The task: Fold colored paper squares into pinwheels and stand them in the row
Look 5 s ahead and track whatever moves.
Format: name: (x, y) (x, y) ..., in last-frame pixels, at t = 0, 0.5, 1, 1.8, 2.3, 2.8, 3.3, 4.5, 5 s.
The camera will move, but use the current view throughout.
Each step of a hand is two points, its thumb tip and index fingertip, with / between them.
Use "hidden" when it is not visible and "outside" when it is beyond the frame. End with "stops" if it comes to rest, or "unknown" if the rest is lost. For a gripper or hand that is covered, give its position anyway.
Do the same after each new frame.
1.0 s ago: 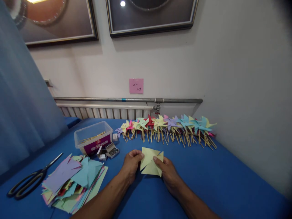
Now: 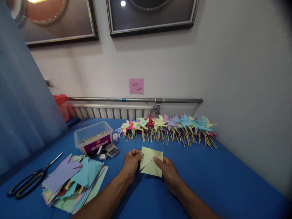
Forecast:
left hand: (146, 152)/(142, 155) (146, 154)/(144, 155) (147, 162)/(152, 163) (149, 158)/(147, 159) (150, 160)/(145, 162) (150, 161)/(145, 162) (149, 162)/(145, 163) (151, 162)/(146, 164) (152, 161)/(146, 164)
right hand: (153, 155)/(149, 156) (153, 155)/(149, 157) (154, 153)/(149, 157) (151, 157)/(150, 155) (150, 159)/(148, 158) (156, 152)/(152, 155) (151, 159)/(153, 158) (150, 161)/(152, 158) (151, 162)/(152, 158)

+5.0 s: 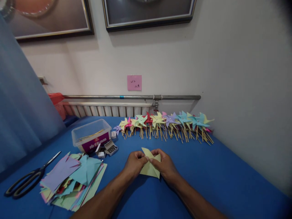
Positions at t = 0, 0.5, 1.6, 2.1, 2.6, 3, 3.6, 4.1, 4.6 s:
left hand: (150, 158)/(145, 160) (150, 160)/(145, 161) (147, 157)/(144, 158) (148, 158)/(144, 159) (148, 156)/(143, 158) (148, 155)/(144, 158) (151, 157)/(146, 160) (151, 159)/(150, 159) (151, 159)/(151, 160)
right hand: (149, 158)/(150, 155) (150, 159)/(151, 154) (149, 154)/(152, 160) (151, 154)/(153, 160) (150, 156)/(153, 161) (151, 153)/(153, 148) (150, 156)/(153, 149) (149, 159)/(150, 150) (149, 159)/(150, 150)

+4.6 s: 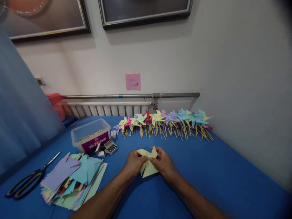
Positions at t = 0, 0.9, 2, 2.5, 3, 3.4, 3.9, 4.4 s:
pale yellow pinwheel paper: (149, 160) (141, 153) (147, 155) stops
left hand: (151, 158)/(150, 158) (141, 149)/(141, 149) (148, 154)/(148, 153) (149, 155)/(148, 154) stops
right hand: (149, 157)/(149, 148) (150, 164)/(142, 156) (149, 157)/(152, 163) (149, 157)/(152, 163) (149, 158)/(152, 164) (150, 157)/(152, 163) stops

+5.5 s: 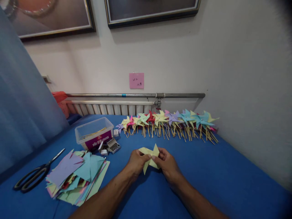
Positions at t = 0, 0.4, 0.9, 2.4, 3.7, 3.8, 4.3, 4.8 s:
right hand: (151, 155)/(153, 148) (152, 156)/(153, 151) (151, 156)/(152, 153) (154, 154)/(154, 154) (153, 154)/(154, 153) stops

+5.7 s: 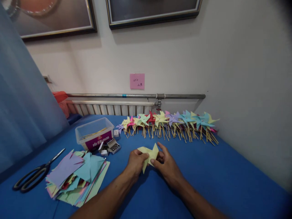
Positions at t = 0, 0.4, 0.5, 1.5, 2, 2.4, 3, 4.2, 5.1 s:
right hand: (151, 158)/(156, 142) (150, 158)/(151, 155) (150, 163)/(149, 151) (152, 157)/(154, 161) (153, 157)/(156, 159) (151, 157)/(154, 149) (153, 155)/(154, 161) stops

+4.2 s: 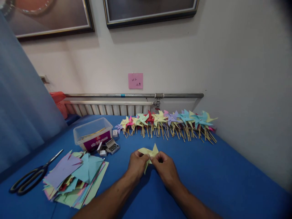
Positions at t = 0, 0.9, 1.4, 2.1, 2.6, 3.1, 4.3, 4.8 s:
left hand: (151, 155)/(150, 154) (150, 154)/(150, 155) (149, 151)/(149, 154) (148, 151)/(149, 154) (147, 151)/(147, 154) (151, 154)/(150, 157) stops
right hand: (151, 156)/(155, 162) (151, 157)/(154, 162) (149, 156)/(150, 151) (150, 159)/(150, 152) (150, 156)/(150, 153) (151, 155)/(149, 154) (152, 154)/(150, 153) (153, 152)/(151, 152)

